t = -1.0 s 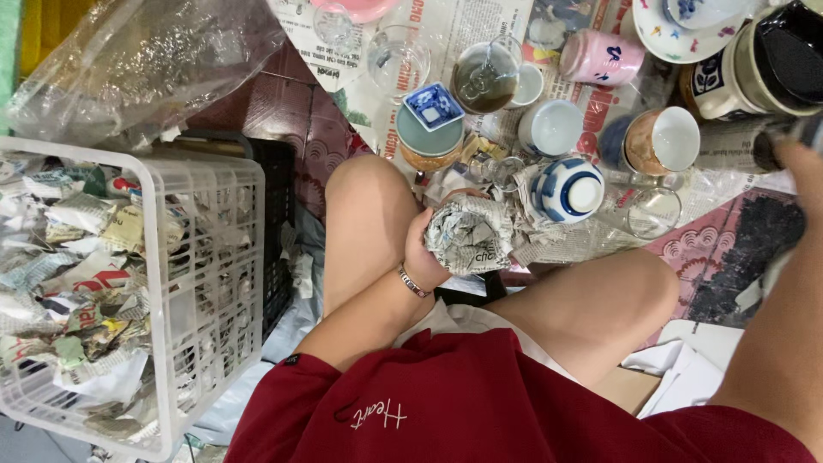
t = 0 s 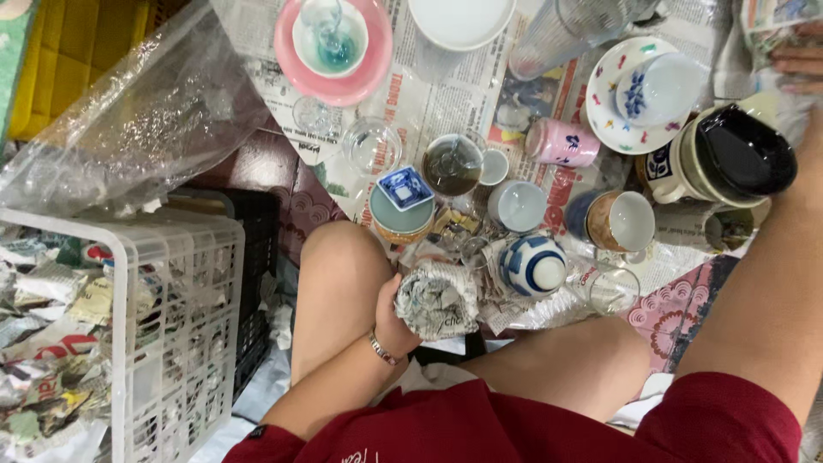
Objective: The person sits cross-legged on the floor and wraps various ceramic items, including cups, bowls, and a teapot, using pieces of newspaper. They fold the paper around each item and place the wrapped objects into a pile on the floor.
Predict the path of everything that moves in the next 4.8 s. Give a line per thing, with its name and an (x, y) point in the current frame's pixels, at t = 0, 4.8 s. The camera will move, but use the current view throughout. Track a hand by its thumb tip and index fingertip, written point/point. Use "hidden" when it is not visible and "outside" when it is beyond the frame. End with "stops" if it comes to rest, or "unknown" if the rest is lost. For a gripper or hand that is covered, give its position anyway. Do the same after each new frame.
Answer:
right hand: (748, 84)/(774, 87) (760, 43)/(789, 42)

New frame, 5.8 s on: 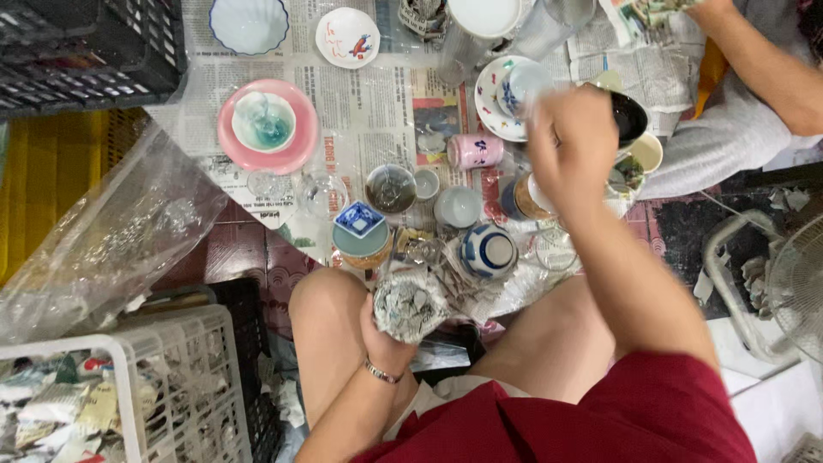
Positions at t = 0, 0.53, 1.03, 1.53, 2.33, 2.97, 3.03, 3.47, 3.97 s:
newspaper-wrapped cup: (409, 307) (412, 313) (414, 313) (414, 311) (452, 332) (454, 331) (454, 329) (457, 334) (452, 323)
left hand: (371, 292)/(406, 270) (374, 304)/(402, 283) (374, 304)/(396, 289) (374, 303)/(397, 290) (425, 315)/(437, 293) (442, 334)/(445, 303) (441, 334)/(446, 302) (435, 328)/(446, 298) (419, 322)/(433, 285)
right hand: (535, 121)/(535, 120) (538, 444)/(535, 437) outside outside (455, 357)/(458, 334) (460, 355)/(470, 331) (461, 351)/(468, 329) (462, 337)/(464, 331) (461, 333)/(472, 324)

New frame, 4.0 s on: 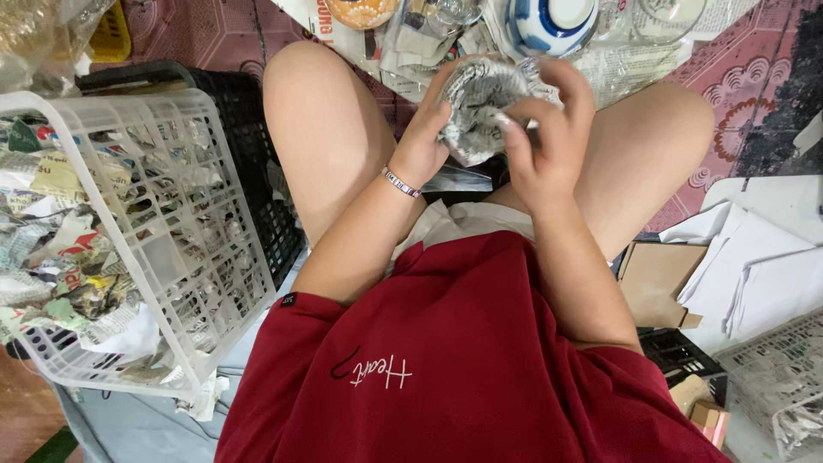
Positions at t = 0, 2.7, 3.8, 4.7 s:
newspaper-wrapped cup: (485, 109) (459, 110) (487, 145) (434, 129)
left hand: (442, 104)/(469, 61) (413, 78)/(459, 63) (471, 153)/(477, 91) (384, 103)/(439, 76)
right hand: (495, 121)/(513, 109) outside (505, 138)/(525, 147) (520, 73)/(578, 15)

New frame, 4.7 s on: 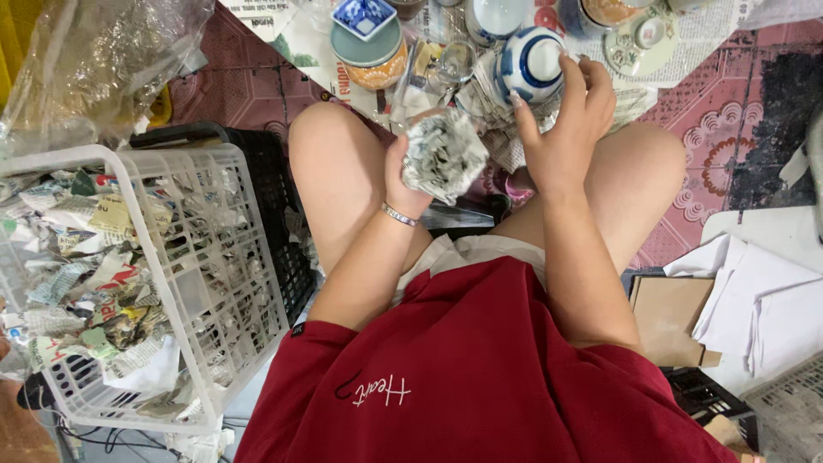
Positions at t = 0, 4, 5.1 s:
newspaper-wrapped cup: (444, 154) (463, 157) (455, 155)
left hand: (401, 133)/(447, 110) (420, 133)/(468, 113) (411, 130)/(461, 111)

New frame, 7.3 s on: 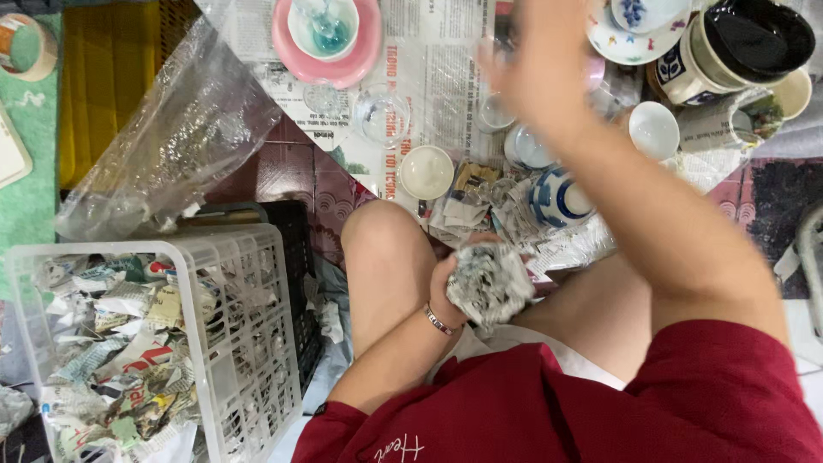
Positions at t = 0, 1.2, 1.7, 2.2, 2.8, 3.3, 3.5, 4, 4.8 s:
newspaper-wrapped cup: (489, 283) (489, 272) (491, 272) (486, 275) (478, 267) (482, 264) (483, 261) (511, 269) (525, 289)
small cream bowl: (426, 172) (445, 164) hidden hidden hidden hidden hidden hidden hidden
round clear glass cup: (381, 117) (381, 117) (381, 117) (381, 117) (488, 75) (810, 160) (717, 226) (670, 253) (676, 259)
left hand: (450, 256)/(499, 242) (447, 249)/(494, 228) (449, 251)/(494, 229) (444, 253)/(493, 234) (435, 248)/(480, 222) (439, 246)/(490, 221) (440, 246)/(488, 218) (476, 252)/(498, 227) (530, 297)/(527, 260)
right hand: (466, 90)/outside (454, 200)/(429, 103) unknown

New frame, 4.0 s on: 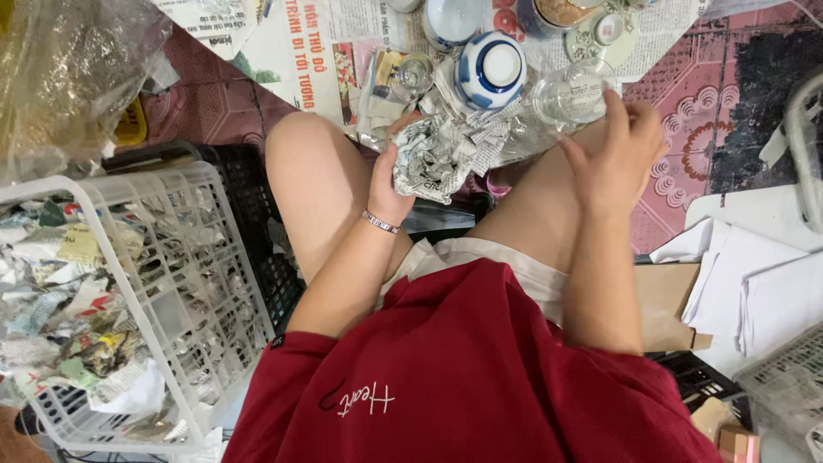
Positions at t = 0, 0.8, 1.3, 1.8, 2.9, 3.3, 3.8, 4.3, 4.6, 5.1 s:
newspaper-wrapped cup: (432, 158) (446, 176) (448, 188) (451, 176) (457, 182) (463, 196) (454, 169) (466, 163) (443, 173) (449, 157)
left hand: (390, 142)/(415, 115) (445, 179)/(444, 143) (416, 158)/(452, 147) (425, 153)/(446, 136) (427, 142)/(448, 146) (430, 151)/(458, 156) (418, 148)/(435, 126) (430, 147)/(435, 130) (428, 151)/(438, 131) (405, 143)/(423, 126)
right hand: (568, 140)/(605, 102) (455, 184)/(484, 163) (486, 175)/(489, 184) (467, 199)/(488, 154) (474, 200)/(472, 174) (512, 126)/(510, 128) (484, 169)/(514, 136) (486, 156)/(505, 165) (455, 146)/(436, 146) (448, 211)/(450, 159)

